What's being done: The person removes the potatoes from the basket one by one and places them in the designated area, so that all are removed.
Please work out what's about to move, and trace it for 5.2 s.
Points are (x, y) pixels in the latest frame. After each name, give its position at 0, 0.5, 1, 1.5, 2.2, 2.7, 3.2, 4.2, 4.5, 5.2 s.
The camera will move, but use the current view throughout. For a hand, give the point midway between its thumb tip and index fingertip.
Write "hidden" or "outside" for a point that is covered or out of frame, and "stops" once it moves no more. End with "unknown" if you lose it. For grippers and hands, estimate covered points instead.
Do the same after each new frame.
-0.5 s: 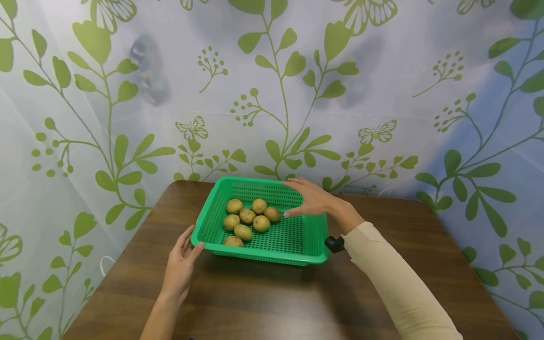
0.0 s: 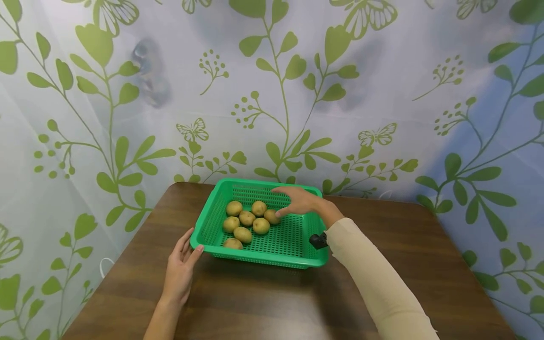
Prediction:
brown potato: (272, 216) (272, 216) (270, 217) (273, 216) (281, 210) (283, 205) (294, 207) (326, 203) (334, 206) (344, 220)
right hand: (277, 203) (273, 210) (271, 218) (274, 218) (282, 212) (285, 210) (295, 211) (327, 207) (335, 208) (345, 221)

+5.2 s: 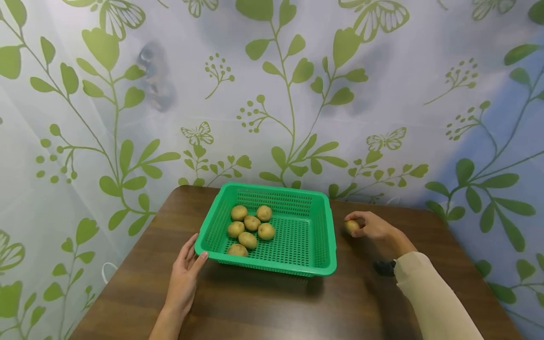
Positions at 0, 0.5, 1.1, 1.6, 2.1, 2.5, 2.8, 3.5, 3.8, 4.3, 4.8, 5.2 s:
right hand: (353, 228) (353, 229) (357, 227) (355, 227) (355, 225) (353, 223) (351, 220) (342, 215) (338, 214) (329, 211) (321, 213) (316, 211)

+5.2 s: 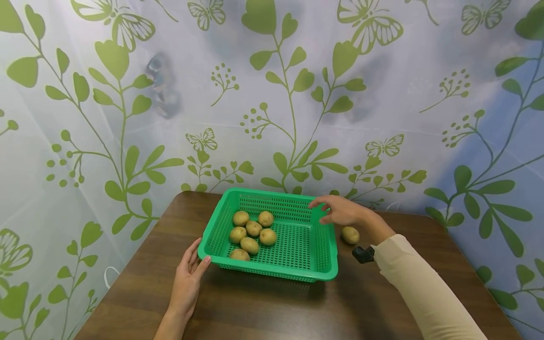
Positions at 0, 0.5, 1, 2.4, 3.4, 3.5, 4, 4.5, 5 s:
pale yellow potato: (268, 237) (268, 237) (268, 237) (268, 237) (268, 238) (269, 237) (265, 234) (261, 229) (267, 223)
right hand: (317, 215) (306, 216) (291, 219) (268, 232) (268, 239) (268, 239) (265, 235) (262, 231) (267, 225)

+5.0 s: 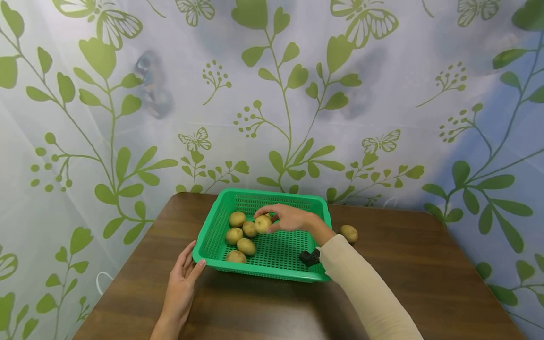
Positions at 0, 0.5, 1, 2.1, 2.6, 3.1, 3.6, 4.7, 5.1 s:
pale yellow potato: (263, 224) (266, 220) (274, 218) (299, 215) (312, 213) (326, 212) (342, 214) (370, 227) (371, 233)
right hand: (263, 226) (267, 222) (274, 219) (299, 216) (313, 214) (326, 212) (342, 214) (371, 229) (372, 235)

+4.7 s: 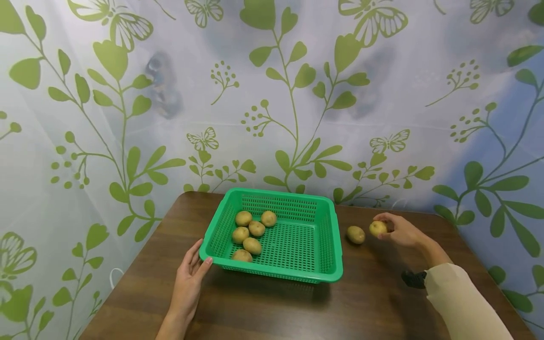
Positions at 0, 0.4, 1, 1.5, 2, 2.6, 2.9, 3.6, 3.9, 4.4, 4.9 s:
right hand: (379, 230) (380, 236) (379, 236) (382, 235) (382, 232) (378, 225) (370, 222) (357, 219) (353, 218) (344, 215) (331, 208)

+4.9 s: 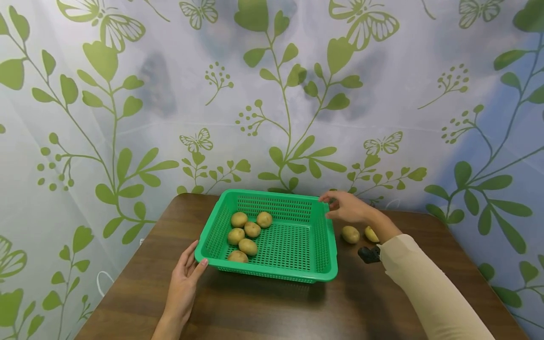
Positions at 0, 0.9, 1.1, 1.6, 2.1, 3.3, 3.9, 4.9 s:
round golden potato: (264, 219) (264, 219) (264, 219) (264, 219) (264, 219) (267, 225) (264, 219) (279, 209)
right hand: (325, 208) (296, 210) (291, 211) (277, 212) (268, 216) (266, 226) (264, 220) (278, 211)

